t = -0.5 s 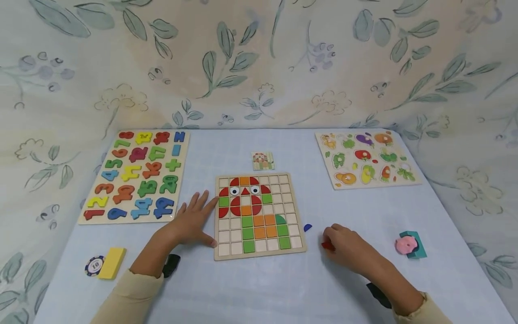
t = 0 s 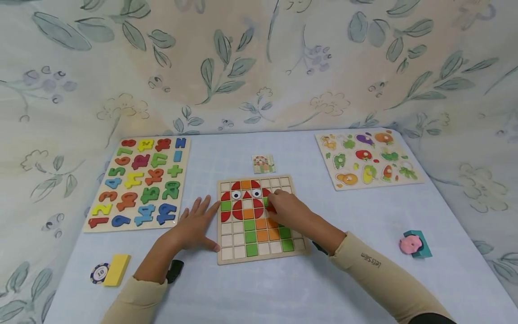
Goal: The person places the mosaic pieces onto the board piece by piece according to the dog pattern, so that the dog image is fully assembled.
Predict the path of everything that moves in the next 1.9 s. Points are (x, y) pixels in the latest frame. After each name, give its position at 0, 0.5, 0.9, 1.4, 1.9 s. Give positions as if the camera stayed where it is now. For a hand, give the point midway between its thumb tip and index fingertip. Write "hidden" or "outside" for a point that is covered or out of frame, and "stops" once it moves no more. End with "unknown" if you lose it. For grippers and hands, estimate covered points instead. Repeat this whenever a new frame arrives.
red quarter-circle mosaic piece: (307, 232) (287, 220) (271, 210) stops
small dark blue semicircle mosaic piece: (310, 229) (310, 229) (310, 229) (309, 223) (294, 221)
right hand: (271, 213) (269, 213) (302, 217) (309, 226) (296, 223)

